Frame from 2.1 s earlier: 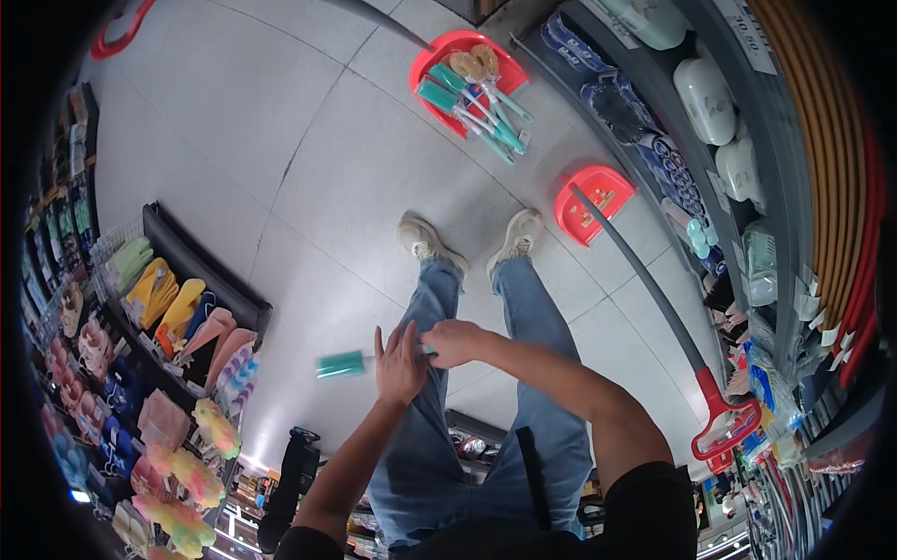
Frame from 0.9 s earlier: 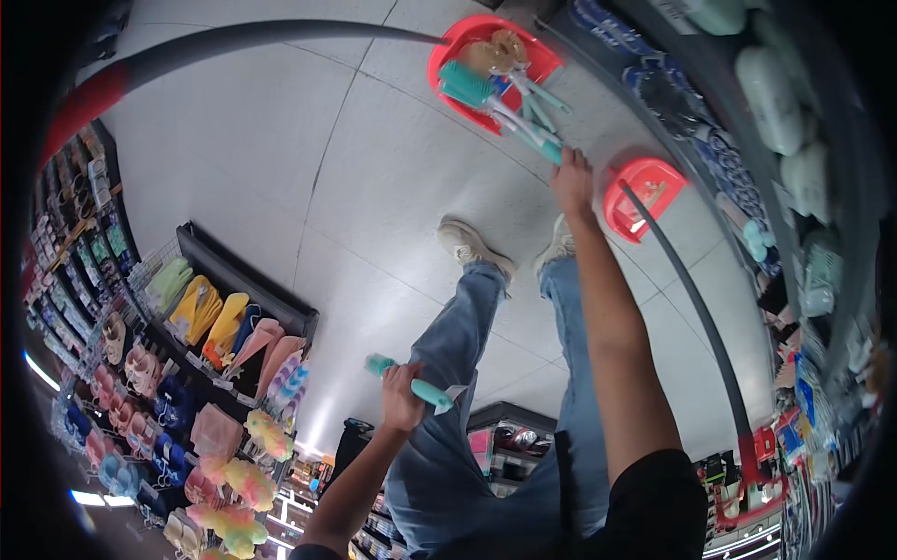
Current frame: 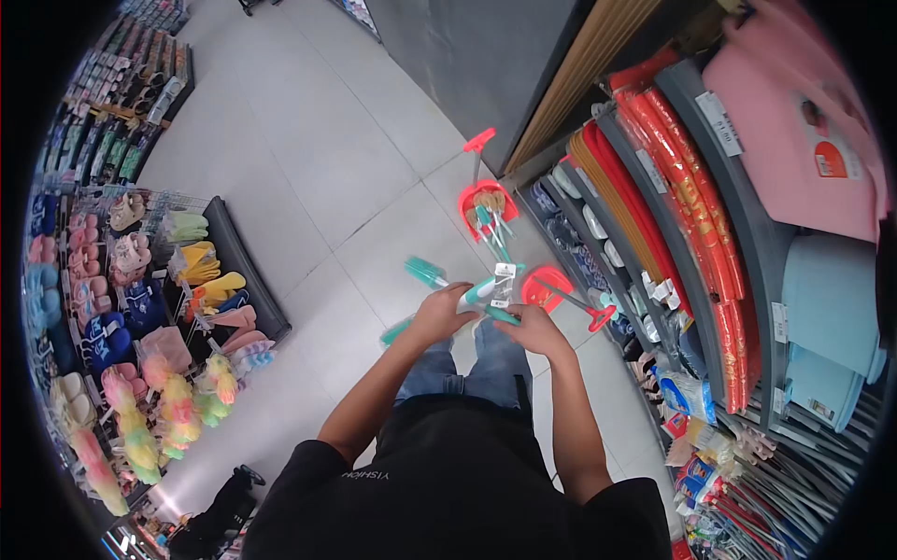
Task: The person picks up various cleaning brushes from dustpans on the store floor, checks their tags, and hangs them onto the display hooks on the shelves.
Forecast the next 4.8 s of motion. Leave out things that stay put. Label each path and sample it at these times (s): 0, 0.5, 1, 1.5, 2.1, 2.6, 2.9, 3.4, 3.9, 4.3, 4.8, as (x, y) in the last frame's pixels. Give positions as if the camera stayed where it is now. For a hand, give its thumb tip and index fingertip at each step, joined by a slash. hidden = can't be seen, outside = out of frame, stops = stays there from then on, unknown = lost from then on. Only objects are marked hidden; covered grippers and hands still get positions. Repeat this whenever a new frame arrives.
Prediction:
teal and white cleaning brush: (448, 305) (387, 345) (372, 368) (365, 387) (356, 376) (386, 382) (428, 405) (499, 460) (597, 557) outside outside
teal and white cleaning brush: (462, 297) (394, 364) (376, 384) (365, 421) (371, 395) (406, 398) (444, 433) (560, 550) outside outside outside
left hand: (477, 311)/(474, 290) (408, 361)/(405, 351) (386, 377)/(399, 364) (385, 420)/(385, 401) (377, 400)/(377, 390) (409, 404)/(410, 397) (446, 432)/(459, 407) (509, 472)/(500, 459) outside/(601, 552) outside outside
right hand: (500, 327)/(504, 318) (428, 386)/(430, 351) (406, 422)/(416, 381) (394, 438)/(404, 385) (458, 430)/(441, 420) (441, 399)/(446, 379) (452, 429)/(445, 408) (579, 533)/(571, 520) outside outside outside

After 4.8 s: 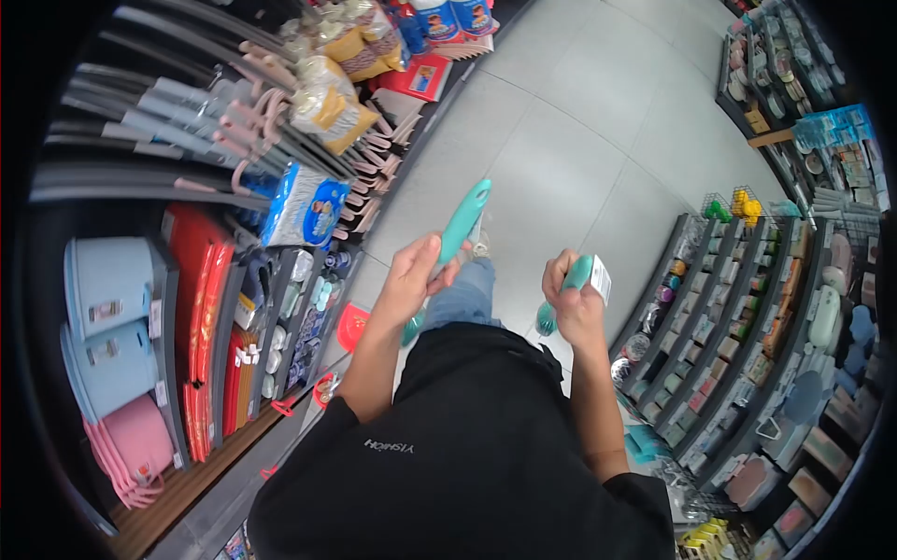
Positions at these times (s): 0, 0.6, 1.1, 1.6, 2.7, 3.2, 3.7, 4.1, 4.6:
teal and white cleaning brush: (444, 258) (606, 58) (674, 3) outside outside outside hidden hidden hidden
teal and white cleaning brush: (565, 291) (706, 106) (741, 32) outside hidden outside hidden hidden hidden
left hand: (434, 236)/(466, 247) (608, 51)/(611, 68) outside/(677, 15) outside outside outside unknown
right hand: (574, 295)/(562, 281) (762, 118)/(724, 105) (777, 47)/(752, 35) outside unknown

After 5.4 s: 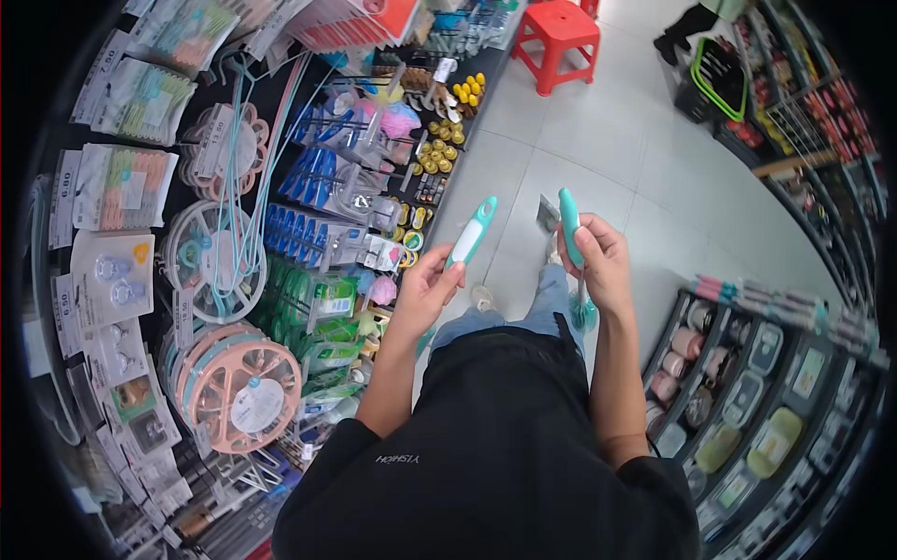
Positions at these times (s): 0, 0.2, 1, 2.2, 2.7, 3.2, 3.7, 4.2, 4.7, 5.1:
teal and white cleaning brush: (454, 263) (472, 214) (413, 100) (546, 112) (556, 132) (553, 139) (546, 136) (542, 132) (540, 132) (534, 127)
teal and white cleaning brush: (576, 258) (586, 150) (466, 37) (479, 111) (449, 113) (454, 115) (443, 114) (441, 113) (425, 115) hidden
left hand: (460, 267)/(465, 250) (476, 215)/(478, 204) (411, 96)/(415, 98) (545, 104)/(542, 114) (552, 123)/(552, 130) (550, 130)/(551, 138) (543, 127)/(544, 134) (538, 122)/(539, 129) (536, 124)/(537, 130) (531, 119)/(531, 127)
right hand: (575, 228)/(560, 230) (576, 134)/(568, 134) (451, 28)/(444, 33) (460, 113)/(467, 111) (437, 111)/(441, 112) (437, 113)/(444, 114) (430, 108)/(438, 111) (428, 109)/(437, 113) (406, 107)/(414, 107) (414, 109)/(408, 101)

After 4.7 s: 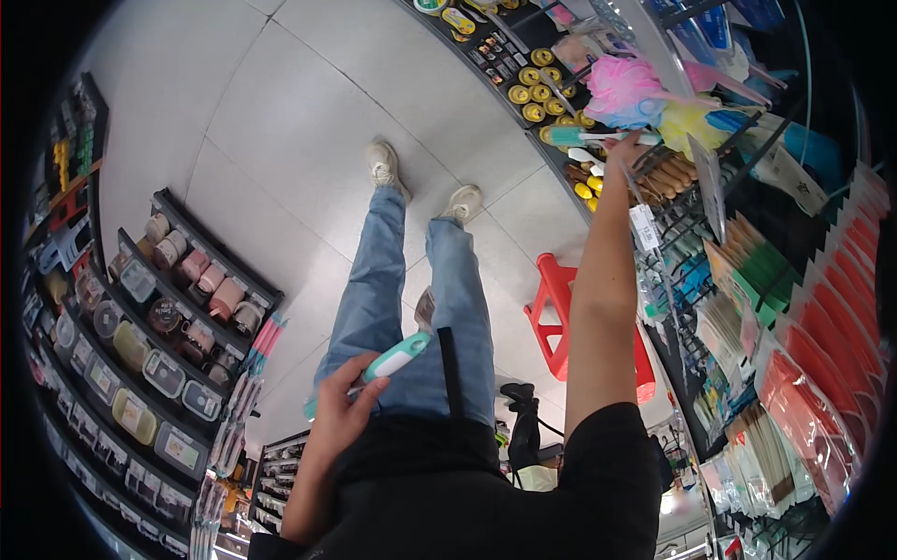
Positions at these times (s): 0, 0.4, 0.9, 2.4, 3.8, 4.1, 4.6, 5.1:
teal and white cleaning brush: (369, 372) (376, 376) (374, 420) outside (529, 227) (560, 186) (580, 168) (579, 166)
left hand: (385, 379)/(381, 363) (391, 385)/(387, 365) (394, 432)/(386, 406) outside (335, 399)/(335, 395) (359, 422)/(361, 422) (358, 415)/(358, 415) (356, 412)/(357, 413)
right hand: (638, 124)/(629, 133) (626, 132)/(645, 136) (526, 188)/(528, 183) outside (542, 210)/(544, 210) (574, 173)/(575, 173) (599, 163)/(601, 161) (598, 160)/(599, 160)

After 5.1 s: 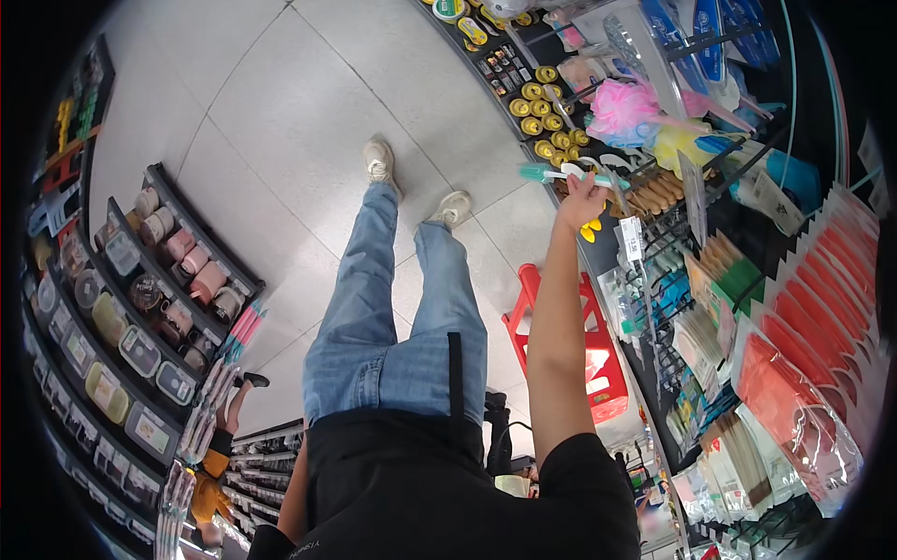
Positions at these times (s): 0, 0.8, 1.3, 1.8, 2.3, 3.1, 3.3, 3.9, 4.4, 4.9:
left hand: (336, 402)/(336, 404) (335, 401)/(335, 402) (340, 401)/(341, 402) (322, 373)/(325, 370) (233, 288)/(239, 283) (179, 271)/(188, 275) (154, 218)/(163, 222) (115, 140)/(121, 146) unknown
right hand: (592, 173)/(592, 174) (604, 162)/(598, 170) (577, 167)/(586, 162) (395, 273)/(401, 269) (351, 147)/(360, 150) (216, 33)/(228, 34) (168, 6)/(177, 7) unknown

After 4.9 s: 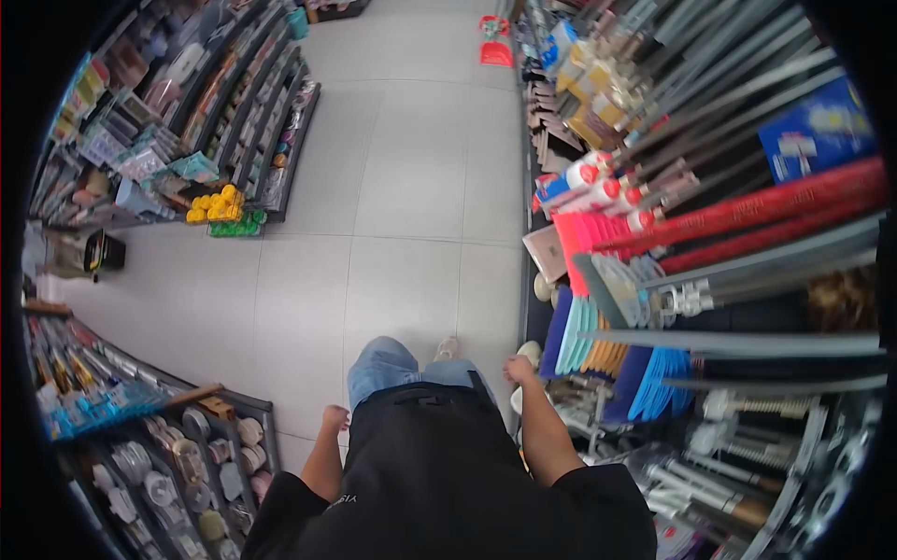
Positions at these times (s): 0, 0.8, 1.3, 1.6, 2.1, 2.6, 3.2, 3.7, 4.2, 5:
left hand: (346, 411)/(347, 413) (321, 162)/(320, 168) (338, 139)/(332, 142) (350, 117)/(347, 127) (357, 60)/(355, 64) outside outside outside outside outside
right hand: (504, 359)/(503, 364) (469, 169)/(468, 176) (479, 139)/(478, 145) (472, 69)/(472, 74) (457, 25)/(458, 30) (472, 25)/(472, 28) outside outside outside (486, 20)/(485, 21)

